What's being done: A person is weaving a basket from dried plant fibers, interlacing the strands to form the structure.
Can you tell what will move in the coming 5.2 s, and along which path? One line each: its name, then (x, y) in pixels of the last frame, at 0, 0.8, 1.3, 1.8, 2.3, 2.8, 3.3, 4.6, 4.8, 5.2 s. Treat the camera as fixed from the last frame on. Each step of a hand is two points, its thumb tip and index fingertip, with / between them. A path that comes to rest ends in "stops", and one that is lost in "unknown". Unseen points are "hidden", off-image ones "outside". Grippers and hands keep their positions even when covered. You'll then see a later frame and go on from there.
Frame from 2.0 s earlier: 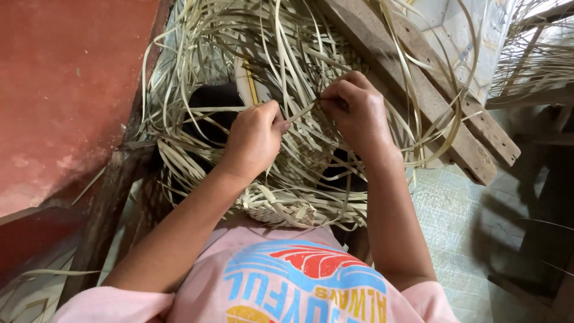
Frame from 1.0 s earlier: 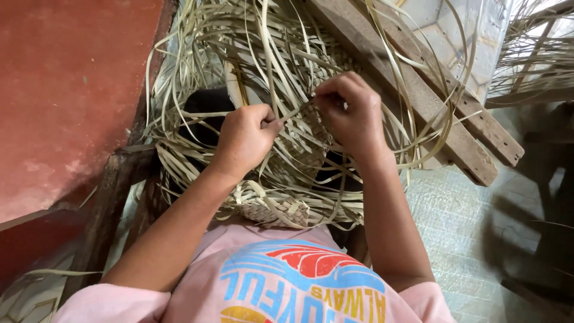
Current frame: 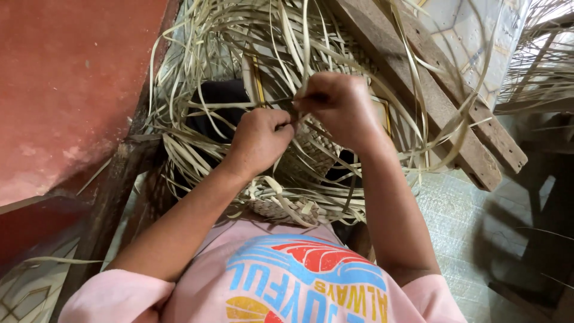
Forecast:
partly woven basket with loose fiber strands: (303, 157) (300, 155) (313, 152) (314, 152) (313, 155) (320, 149) (315, 151) (325, 151) (322, 154) (327, 148)
left hand: (291, 127)/(295, 128) (300, 119)/(303, 127) (306, 118)/(296, 127) (304, 118)/(296, 127) (305, 116)/(298, 128) (306, 114)/(293, 133) (283, 117)/(293, 114) (323, 116)/(312, 122) (322, 114)/(311, 120) (317, 117)/(315, 121)
right hand: (295, 108)/(299, 102) (309, 140)/(308, 137) (338, 110)/(340, 103) (324, 107)/(322, 101) (320, 125)/(321, 130) (377, 81)/(398, 80) (312, 115)/(318, 105) (335, 131)/(340, 121) (329, 130)/(334, 125) (337, 125)/(342, 126)

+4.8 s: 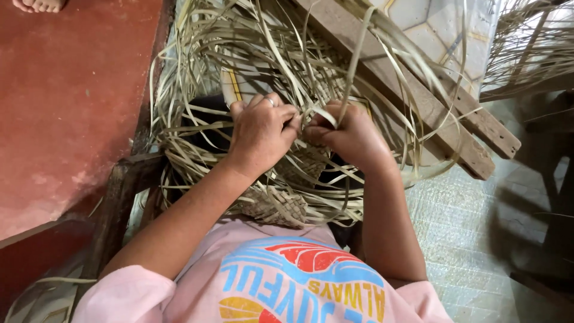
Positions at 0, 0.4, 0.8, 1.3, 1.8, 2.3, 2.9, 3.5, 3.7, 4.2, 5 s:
partly woven basket with loose fiber strands: (303, 159) (307, 152) (312, 150) (312, 150) (308, 156) (310, 156) (311, 154) (315, 150) stops
left hand: (299, 120)/(290, 127) (296, 123)/(294, 127) (304, 119)/(294, 119) (303, 123)/(291, 127) (308, 115)/(301, 121) (309, 110)/(302, 113) (311, 111)/(305, 113) (306, 111)/(302, 119) (307, 109)/(302, 122) (307, 110)/(300, 125) (309, 109)/(304, 106)
right hand: (307, 134)/(312, 130) (314, 129)/(318, 129) (342, 92)/(353, 74) (299, 103)/(306, 96) (320, 143)/(325, 129) (320, 124)/(329, 124) (321, 120)/(324, 128) (334, 99)/(348, 95) (312, 81)/(316, 83) (293, 53)/(279, 47) (313, 88)/(317, 89)

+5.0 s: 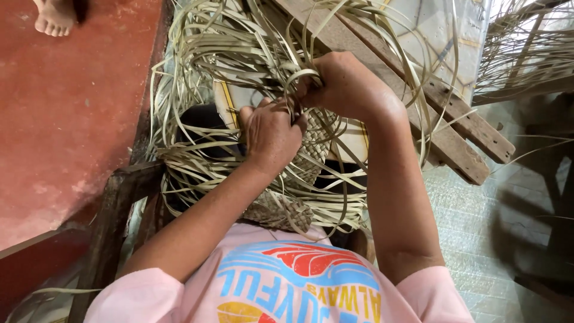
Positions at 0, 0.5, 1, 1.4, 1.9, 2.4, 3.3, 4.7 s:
partly woven basket with loose fiber strands: (309, 157) (309, 156) (305, 161) (305, 164) (309, 159) (310, 151) (299, 148) (294, 147)
left hand: (301, 117)/(296, 115) (302, 117)/(300, 125) (306, 119)/(299, 120) (307, 116)/(300, 112) (305, 117)/(299, 116) (308, 105)/(301, 90) (293, 93)/(290, 89) (288, 81)/(300, 93)
right hand: (303, 98)/(306, 99) (303, 93)/(304, 89) (318, 134)/(325, 126) (316, 129)/(326, 131) (314, 114)/(321, 117) (339, 187)/(357, 186) (319, 117)/(311, 120) (302, 110)/(304, 106)

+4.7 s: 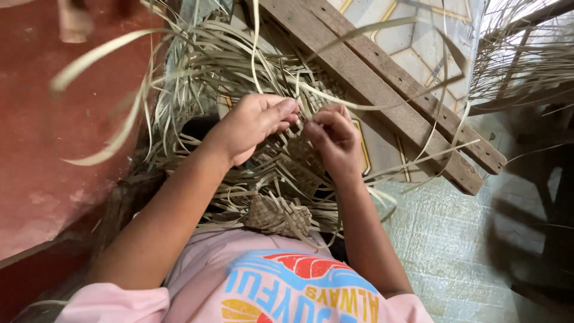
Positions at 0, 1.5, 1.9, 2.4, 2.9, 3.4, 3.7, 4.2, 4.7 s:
partly woven basket with loose fiber strands: (296, 161) (278, 176) (273, 173) (279, 171) (302, 172) (297, 164) (291, 167) (286, 172) (286, 173)
left hand: (292, 100)/(302, 110) (250, 205)/(249, 151) (240, 263)/(265, 266) (140, 187)/(122, 190) (290, 126)/(294, 134) (272, 143)/(270, 148) (275, 145)/(272, 147) (276, 152)/(276, 147) (272, 150)/(277, 149)
right hand: (304, 126)/(305, 121) (227, 254)/(230, 255) (319, 172)/(296, 155) (327, 140)/(318, 130) (306, 116)/(302, 107) (296, 114)/(295, 107) (300, 123)/(301, 112) (283, 134)/(281, 132) (271, 140)/(273, 134)

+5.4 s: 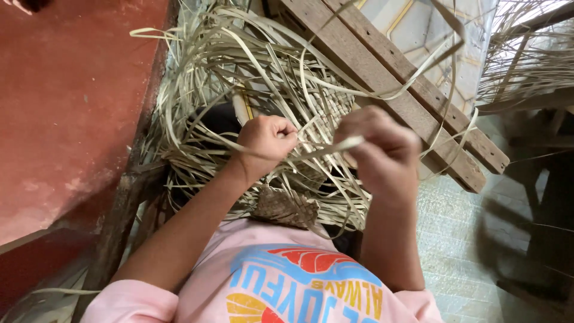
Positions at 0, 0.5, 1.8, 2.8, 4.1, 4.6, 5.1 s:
partly woven basket with loose fiber strands: (307, 163) (310, 165) (309, 175) (305, 172) (301, 176) (303, 175) (309, 175)
left hand: (297, 138)/(299, 142) (291, 134)/(294, 149) (299, 137)/(295, 153) (298, 143)/(300, 143) (288, 146)/(296, 140) (297, 141)/(300, 140) (298, 142)/(295, 139)
right hand: (339, 146)/(340, 145) (487, 159)/(476, 188) outside (318, 121)/(333, 100) (306, 136)/(304, 132) (303, 154)/(310, 149) (305, 131)/(301, 134)

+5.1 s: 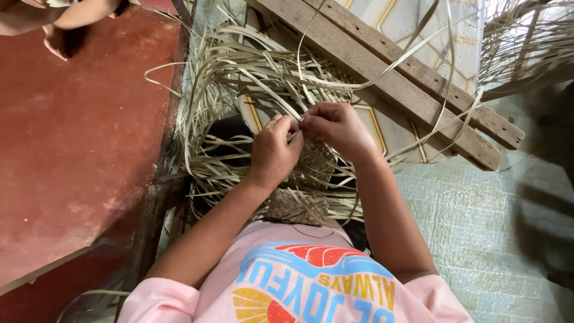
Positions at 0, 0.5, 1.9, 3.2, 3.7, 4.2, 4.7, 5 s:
partly woven basket with loose fiber strands: (312, 163) (312, 162) (317, 163) (317, 164) (316, 162) (326, 159) (323, 156) (322, 155)
left hand: (300, 135)/(297, 132) (304, 130)/(303, 138) (311, 129)/(299, 130) (316, 121)/(312, 126) (318, 117)/(313, 123) (315, 122)/(313, 114) (322, 119)/(309, 132) (320, 119)/(307, 115)
right hand: (302, 122)/(299, 125) (297, 112)/(296, 108) (316, 121)/(309, 112) (327, 129)/(337, 122) (328, 135)/(343, 134) (331, 114)/(333, 118) (327, 109)/(339, 103) (326, 105)/(328, 102)

